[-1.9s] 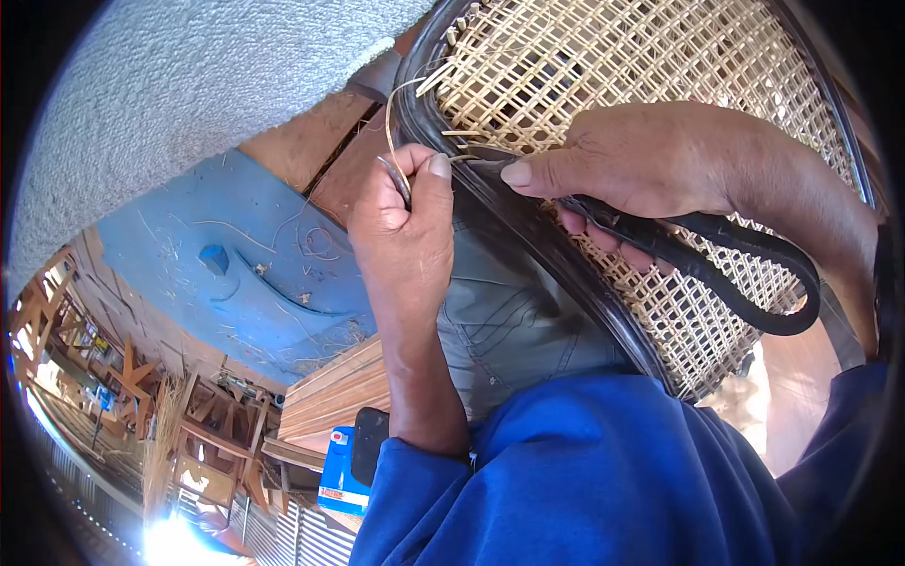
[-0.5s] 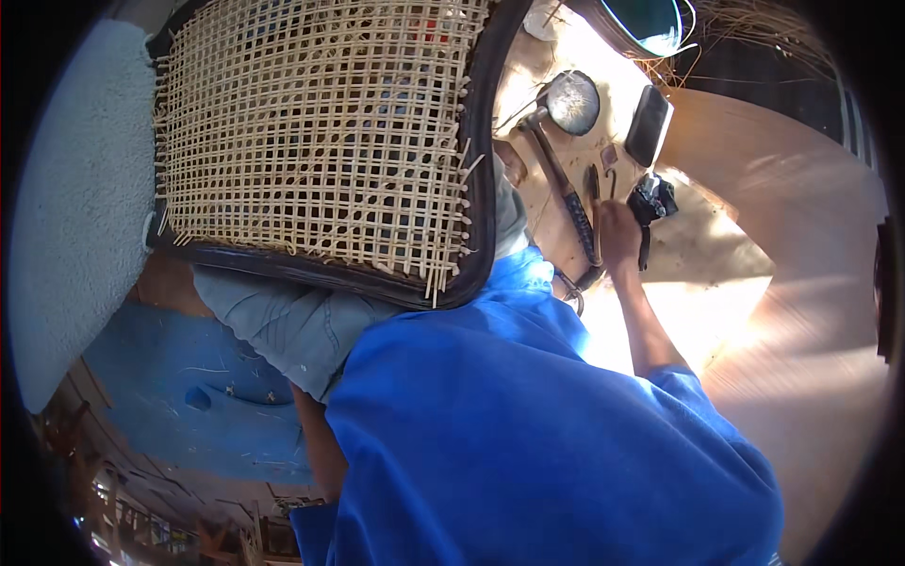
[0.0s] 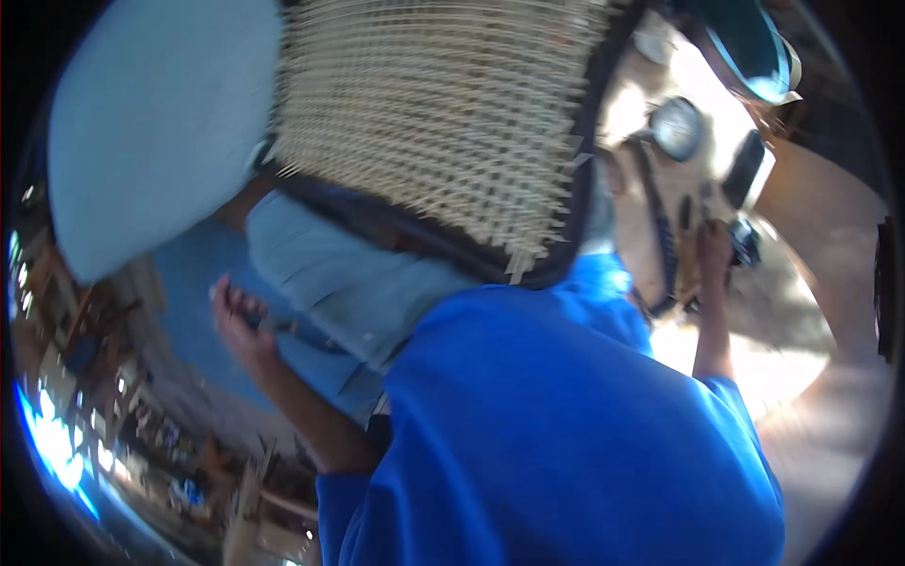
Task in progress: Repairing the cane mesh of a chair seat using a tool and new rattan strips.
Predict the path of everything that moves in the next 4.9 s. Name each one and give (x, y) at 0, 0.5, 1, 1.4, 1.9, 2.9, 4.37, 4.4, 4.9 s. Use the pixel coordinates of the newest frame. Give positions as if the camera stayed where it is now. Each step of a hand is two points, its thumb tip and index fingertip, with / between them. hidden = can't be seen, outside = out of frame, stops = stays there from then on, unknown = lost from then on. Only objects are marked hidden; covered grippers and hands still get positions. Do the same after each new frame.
dark wooden chair with cane mesh and pale cushion: (438, 113) (438, 113) (438, 113) (438, 113) (434, 67) (443, 72) stops
dark-handled knife: (269, 325) (313, 251) (339, 237) (374, 159) (337, 168) (327, 162) (301, 169) (302, 170) (315, 168)
left hand: (217, 285)/(228, 281) (256, 217)/(292, 194) (276, 194)/(333, 169) (304, 172)/(313, 150) (306, 178)/(296, 179) (304, 181)/(289, 174) (295, 171)/(286, 170) stops
right hand: (702, 225)/(703, 225) (718, 225)/(719, 221) (723, 175)/(721, 166) (371, 178)/(383, 151) (353, 162)/(334, 154) (332, 160)/(328, 155) (329, 167)/(311, 160) stops

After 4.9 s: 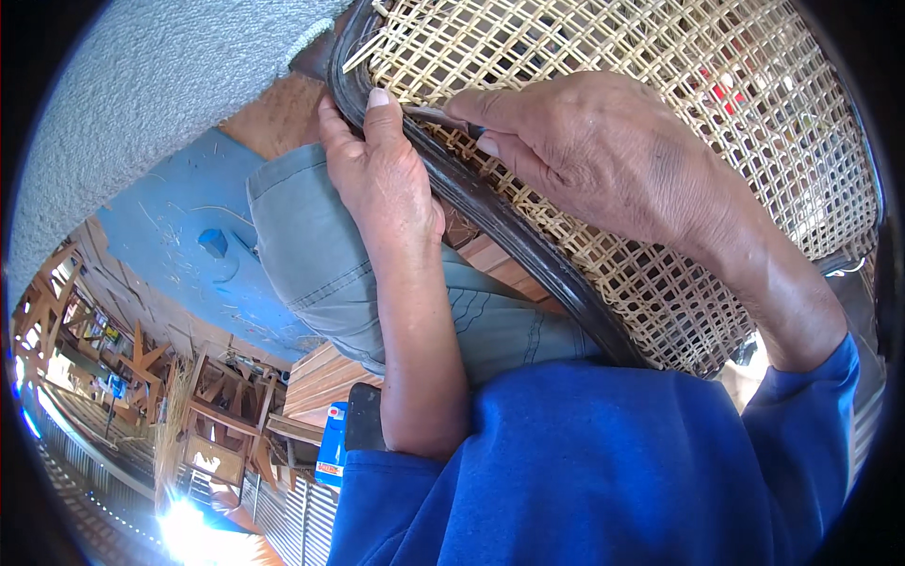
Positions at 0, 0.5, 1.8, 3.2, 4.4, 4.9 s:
dark wooden chair with cane mesh and pale cushion: (672, 92) (665, 210) (663, 106) (668, 77) (652, 200) (645, 208)
dark-handled knife: (464, 126) (429, 116) hidden (436, 111) (421, 98) (444, 119)
left hand: (382, 90)/(353, 68) (346, 93)/(366, 59) (375, 93)/(363, 63) (367, 83)/(358, 76) (365, 83)/(361, 69) (372, 94)/(365, 73)
right hand: (498, 138)/(459, 103) (477, 119)/(460, 99) (460, 158)/(451, 137) (464, 121)/(458, 97) (495, 81)/(495, 53) (484, 129)/(487, 119)

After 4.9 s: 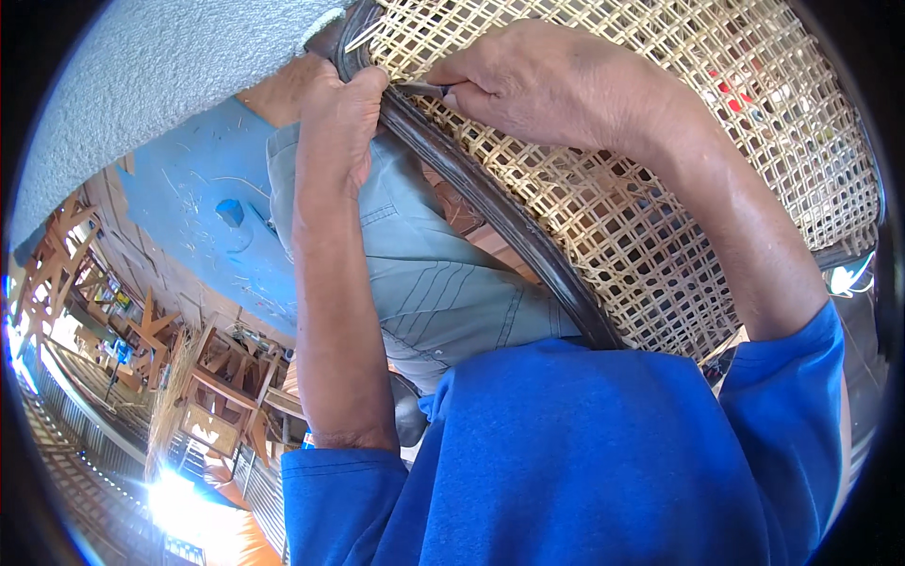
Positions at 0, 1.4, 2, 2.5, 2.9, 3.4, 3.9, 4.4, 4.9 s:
dark wooden chair with cane mesh and pale cushion: (629, 184) (604, 22) (647, 87) (647, 87) (664, 84) (658, 120) (643, 138) stops
dark-handled knife: (434, 92) (486, 96) (683, 104) (505, 297) (554, 307) (489, 316) (468, 342) (471, 335) (452, 312)
left hand: (380, 73)/(377, 56) (412, 71)/(394, 46) (345, 99)/(338, 76) (473, 276)/(527, 269) (581, 272)/(590, 271) (510, 289)/(498, 261) (482, 308)/(480, 295) (479, 311)/(478, 276) (464, 298)/(468, 267)
right hand: (466, 98)/(476, 95) (509, 109)/(494, 77) (699, 109)/(690, 98) (567, 326)/(559, 279) unknown

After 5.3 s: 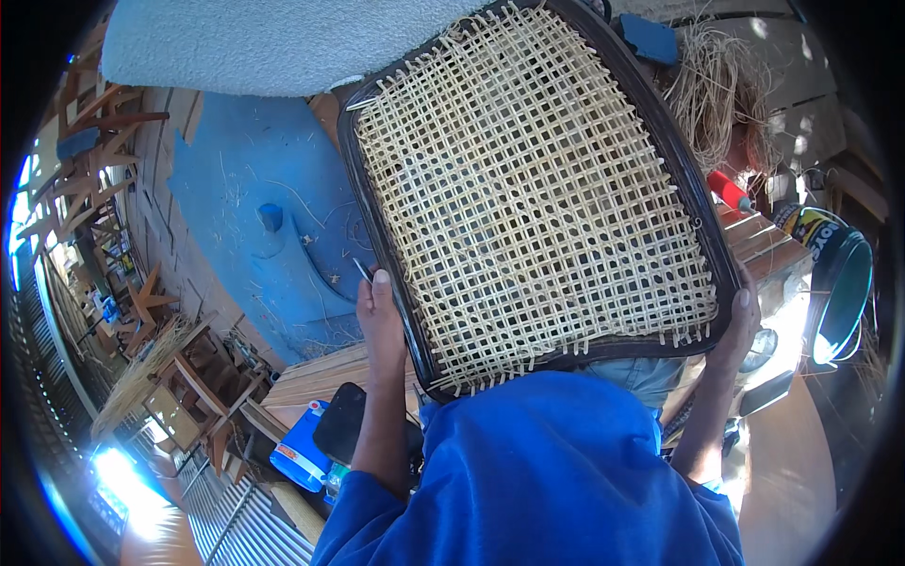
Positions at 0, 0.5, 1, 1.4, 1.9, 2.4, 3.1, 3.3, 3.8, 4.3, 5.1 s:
dark wooden chair with cane mesh and pale cushion: (526, 205) (522, 205) (527, 198) (539, 183) (581, 146) (596, 159) (617, 166) (620, 164) (602, 164) (532, 208) (532, 208)
dark-handled knife: (365, 275) (370, 265) (376, 257) (388, 241) (441, 261) (446, 274) (415, 262) (401, 273) (383, 296) (473, 377) (434, 341)
long rattan strip: hidden hidden hidden hidden hidden (436, 244) (422, 249) (409, 259) (379, 280) (511, 366) (591, 312)
left hand: (378, 271)/(384, 263) (371, 274)/(401, 267) (380, 262)/(403, 258) (389, 245)/(415, 241) (453, 260)/(451, 267) (451, 273)/(456, 281) (416, 246)/(420, 250) (400, 257)/(406, 260) (373, 274)/(377, 273) (488, 389)/(494, 376) (460, 349)/(458, 342)
right hand: (746, 287)/(728, 253) (749, 300)/(723, 263) (745, 281)/(716, 246) (750, 253)/(722, 226) (783, 216)/(760, 198) (765, 214)/(743, 211) (777, 240)/(765, 237) (772, 233)/(761, 235) (767, 226)/(756, 217) (505, 388)/(499, 366) (645, 301)/(634, 306)

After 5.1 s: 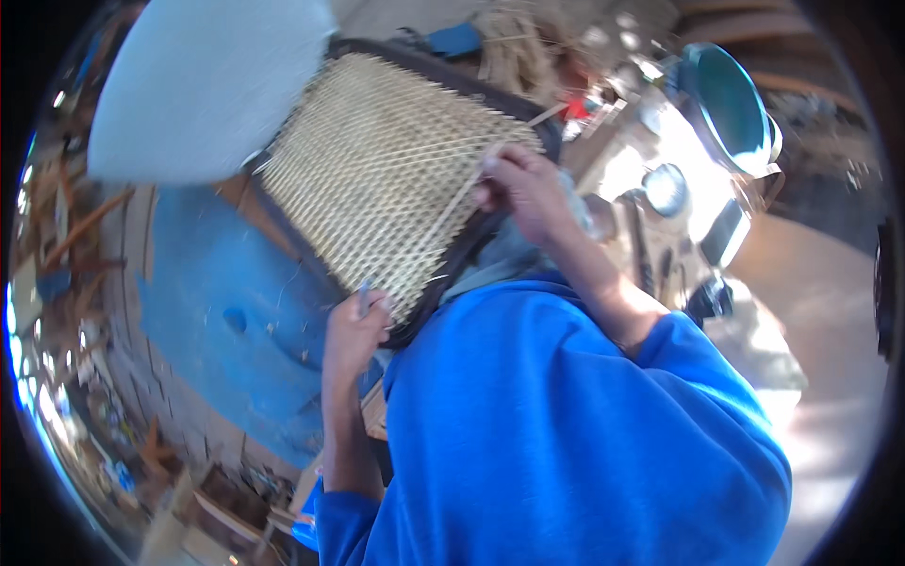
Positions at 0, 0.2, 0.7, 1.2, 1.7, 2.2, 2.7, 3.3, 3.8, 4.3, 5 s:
dark-handled knife: (363, 301) (371, 300) (405, 236) (437, 217) (416, 215) (423, 195) (445, 201) (454, 194) (470, 218) (409, 239) (400, 292)
long rattan strip: (460, 198) (499, 200) (481, 147) (511, 144) (475, 155) (495, 131) (502, 156) (505, 173) (545, 182) (472, 176) (502, 201)
small metal blade: hidden hidden hidden hidden hidden hidden hidden hidden (565, 224) (454, 232) (460, 239)
left hand: (387, 298)/(387, 299) (395, 296)/(394, 297) (436, 232)/(440, 231) (472, 220)/(478, 219) (450, 215)/(455, 215) (454, 199)/(459, 202) (476, 209)/(479, 212) (487, 201)/(487, 207) (500, 220)/(498, 223) (438, 236)/(441, 251) (434, 281)/(438, 294)
right hand: (485, 157)/(484, 169) (535, 161)/(525, 165) (690, 207)/(688, 206) (634, 251)/(637, 245) (675, 277)/(675, 275) (661, 334)/(663, 329) (634, 357)/(638, 342) (689, 345)/(691, 333) (566, 254)/(561, 237) (456, 258)/(462, 240) (459, 272)/(460, 265)

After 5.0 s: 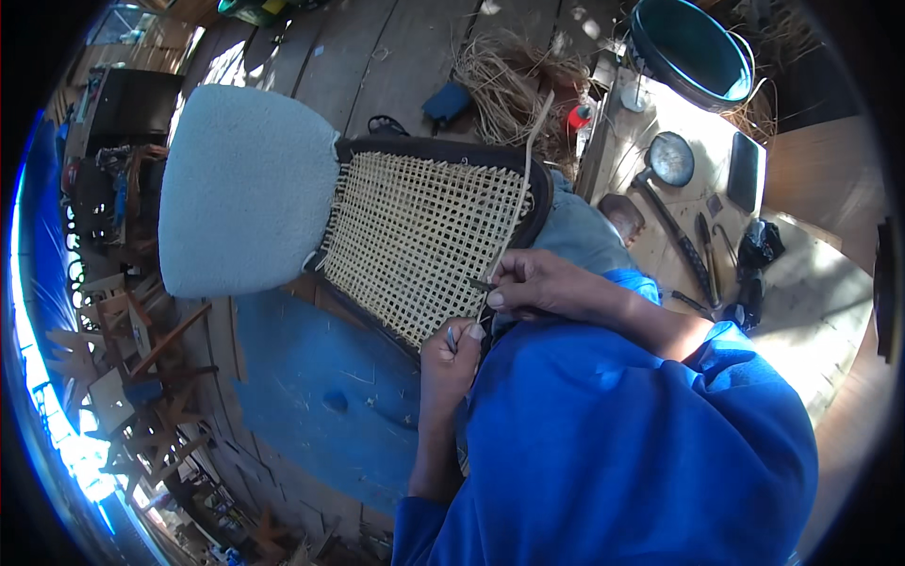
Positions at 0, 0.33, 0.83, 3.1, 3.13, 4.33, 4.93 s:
dark-handled knife: (451, 341) (437, 388) (427, 421) (546, 212) (547, 212) (528, 187) hidden
long rattan strip: (506, 241) (505, 268) (511, 273) (584, 175) (581, 184) (568, 124) hidden
round metal dish: (670, 158) (670, 158) (670, 158) (570, 198) (571, 197) (544, 153) (638, 58)
small metal blade: (481, 284) (497, 276) (502, 271) hidden hidden hidden hidden
left hand: (476, 324)/(483, 334) (464, 376)/(469, 383) (455, 412)/(457, 419) (572, 212)/(569, 225) (571, 212)/(568, 225) (549, 185)/(550, 196) (390, 253)/(397, 251)
right hand: (486, 311)/(490, 305) (500, 288)/(503, 285) (516, 279)/(516, 280) (696, 199)/(711, 195) (701, 204)/(719, 201) (551, 152)/(544, 149) (653, 58)/(662, 56)

